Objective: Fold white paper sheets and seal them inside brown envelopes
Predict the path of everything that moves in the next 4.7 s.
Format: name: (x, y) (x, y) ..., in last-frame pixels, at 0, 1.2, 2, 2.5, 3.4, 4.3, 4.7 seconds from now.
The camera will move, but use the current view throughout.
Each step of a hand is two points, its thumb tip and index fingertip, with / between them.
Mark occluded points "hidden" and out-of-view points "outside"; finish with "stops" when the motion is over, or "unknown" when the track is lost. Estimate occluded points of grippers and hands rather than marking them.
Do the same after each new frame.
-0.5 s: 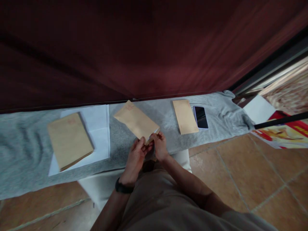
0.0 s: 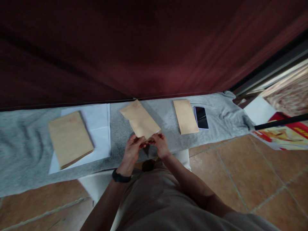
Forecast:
left hand: (147, 138)/(144, 136) (139, 122)/(134, 122) (140, 117)/(137, 117) (136, 117)/(134, 117) (151, 119)/(148, 109) (144, 146)/(147, 138) (143, 144)/(146, 140)
right hand: (151, 136)/(152, 138) (148, 143)/(143, 136) (149, 143)/(144, 137) (148, 143)/(144, 137) (148, 144)/(143, 138) (158, 142)/(151, 137) (158, 140)/(154, 138)

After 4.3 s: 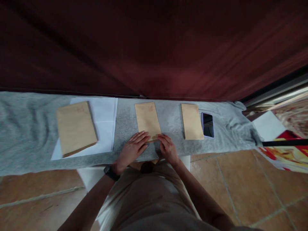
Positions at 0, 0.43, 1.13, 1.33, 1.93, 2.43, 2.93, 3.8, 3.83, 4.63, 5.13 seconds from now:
left hand: (147, 146)/(151, 138) (146, 144)/(150, 140) (143, 144)/(149, 139) (144, 147)/(151, 139) (147, 150)/(147, 139) (152, 151)/(153, 139) (150, 152)/(154, 139) (145, 151)/(144, 140) (145, 150)/(144, 140) (155, 141)/(150, 129) (149, 142)/(147, 142)
right hand: (161, 143)/(155, 138) (162, 141)/(157, 139) (161, 137)/(159, 135) (155, 142)/(152, 137) (151, 150)/(153, 138) (157, 147)/(157, 136) (150, 149)/(150, 138) (156, 148)/(157, 137) (156, 148)/(157, 136) (158, 138)/(154, 132) (153, 139)/(147, 144)

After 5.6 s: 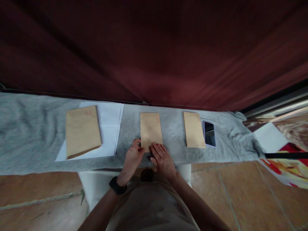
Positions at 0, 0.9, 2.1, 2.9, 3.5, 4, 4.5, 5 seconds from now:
left hand: (143, 149)/(142, 143) (159, 124)/(161, 117) (154, 154)/(160, 144) (156, 127)/(159, 120) (155, 144)/(160, 135) (151, 164)/(156, 151) (151, 165)/(154, 152) (148, 163)/(154, 152)
right hand: (152, 158)/(149, 147) (151, 160)/(149, 148) (152, 162)/(149, 154) (153, 162)/(150, 152) (154, 161)/(150, 153) (157, 161)/(152, 155) (150, 139)/(149, 130) (144, 125)/(145, 116)

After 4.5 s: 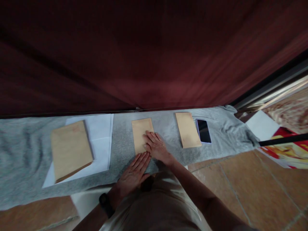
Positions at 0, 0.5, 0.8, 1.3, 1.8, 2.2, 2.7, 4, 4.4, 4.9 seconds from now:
left hand: (149, 173)/(151, 159) (146, 171)/(151, 159) (147, 172)/(151, 159) (150, 172)/(151, 158) (145, 175)/(146, 160) (142, 164)/(148, 153) (146, 159)/(151, 146) (153, 170)/(152, 158) (147, 170)/(149, 156) (140, 154)/(143, 143)
right hand: (145, 146)/(143, 137) (137, 133)/(137, 123) (135, 145)/(133, 135) (149, 147)/(148, 137) (154, 168)/(152, 153) (159, 153)/(156, 148) (157, 149)/(155, 147) (157, 153)/(155, 147) (146, 170)/(144, 157) (148, 170)/(145, 158)

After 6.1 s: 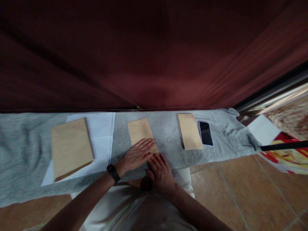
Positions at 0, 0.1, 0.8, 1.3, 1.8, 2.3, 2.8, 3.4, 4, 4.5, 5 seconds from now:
left hand: (151, 155)/(156, 144) (151, 159)/(155, 147) (145, 179)/(144, 160) (141, 165)/(139, 153) (141, 158)/(128, 146) (139, 160)/(138, 149) (149, 146)/(150, 136) (149, 148)/(155, 140) (148, 138)/(148, 128) (148, 137)/(149, 128) (150, 143)/(153, 134)
right hand: (148, 171)/(146, 159) (147, 171)/(146, 160) (154, 168)/(154, 154) (152, 166)/(154, 153) (153, 166)/(154, 152) (147, 170)/(143, 159) (148, 170)/(144, 159) (148, 170)/(142, 161) stops

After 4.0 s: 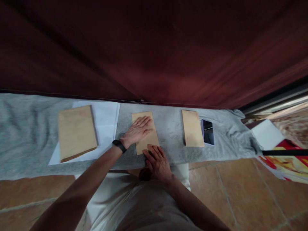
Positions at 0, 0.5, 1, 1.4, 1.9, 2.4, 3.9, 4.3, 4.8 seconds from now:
brown envelope: (145, 132) (145, 131) (145, 132) (146, 131) (145, 131) (146, 131) (154, 125) (152, 132) (150, 133)
left hand: (150, 130)/(152, 121) (151, 130)/(152, 121) (152, 136)/(155, 127) (151, 148)/(155, 138) (146, 165)/(152, 151) (143, 166)/(146, 152) (150, 145)/(145, 139) (150, 150)/(146, 143) (143, 150)/(138, 141)
right hand: (148, 161)/(144, 152) (147, 161)/(144, 151) (147, 161)/(144, 152) (147, 161)/(146, 151) (157, 160)/(156, 148) (149, 162)/(148, 150) (158, 145)/(155, 149) (162, 147)/(160, 149) (155, 160)/(152, 149)

